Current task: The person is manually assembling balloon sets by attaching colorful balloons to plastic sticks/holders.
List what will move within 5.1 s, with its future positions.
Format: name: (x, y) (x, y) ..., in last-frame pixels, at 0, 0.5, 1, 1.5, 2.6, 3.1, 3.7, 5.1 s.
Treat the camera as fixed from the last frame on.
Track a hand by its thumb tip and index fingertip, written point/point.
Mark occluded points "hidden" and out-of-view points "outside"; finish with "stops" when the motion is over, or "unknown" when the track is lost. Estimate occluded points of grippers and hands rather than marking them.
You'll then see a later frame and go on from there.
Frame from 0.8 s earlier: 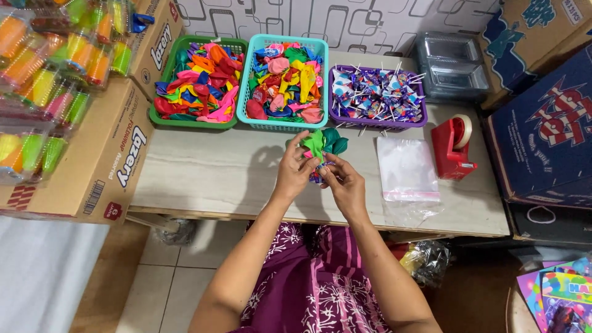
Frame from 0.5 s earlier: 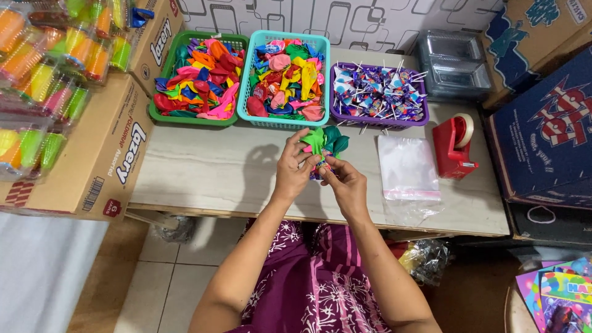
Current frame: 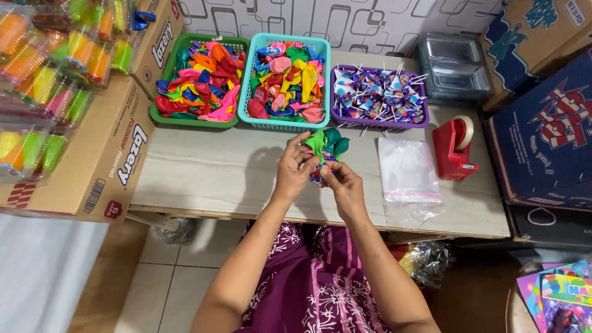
light green balloon: (316, 143) (323, 141) (336, 143) (340, 135) (333, 134) (331, 137) (326, 143) (326, 143)
left hand: (321, 159)/(307, 132) (326, 158)/(309, 128) (333, 163)/(332, 160) (328, 163)/(328, 162) (321, 156)/(318, 154) (323, 156)/(325, 147) (325, 107)/(329, 97) (316, 129)/(318, 126)
right hand: (322, 169)/(322, 164) (328, 168)/(331, 159) (336, 168)/(339, 165) (338, 161)/(340, 160) (329, 159)/(331, 158) (335, 159)/(335, 154) (366, 106)/(370, 98) (319, 131)/(323, 125)

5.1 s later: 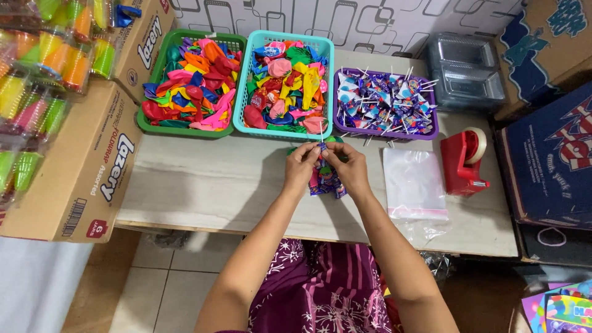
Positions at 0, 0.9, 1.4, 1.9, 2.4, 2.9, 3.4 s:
purple-wrapped lollipop: (323, 145) (341, 142) (331, 144) (335, 145) (324, 153) (332, 151) (333, 158)
salmon pink balloon: (314, 124) (317, 107) (320, 157) (317, 165) (314, 169) (314, 173) (310, 170)
left hand: (318, 150)/(320, 145) (318, 105)/(314, 108) (321, 163)/(320, 154) (315, 179)/(321, 181) (320, 176)/(323, 171) (310, 201)/(313, 206) (302, 166)/(303, 166)
right hand: (321, 153)/(325, 146) (338, 144)/(340, 143) (328, 149)/(331, 143) (332, 149)/(335, 144) (322, 163)/(324, 156) (326, 157)/(329, 154) (330, 163)/(333, 158)

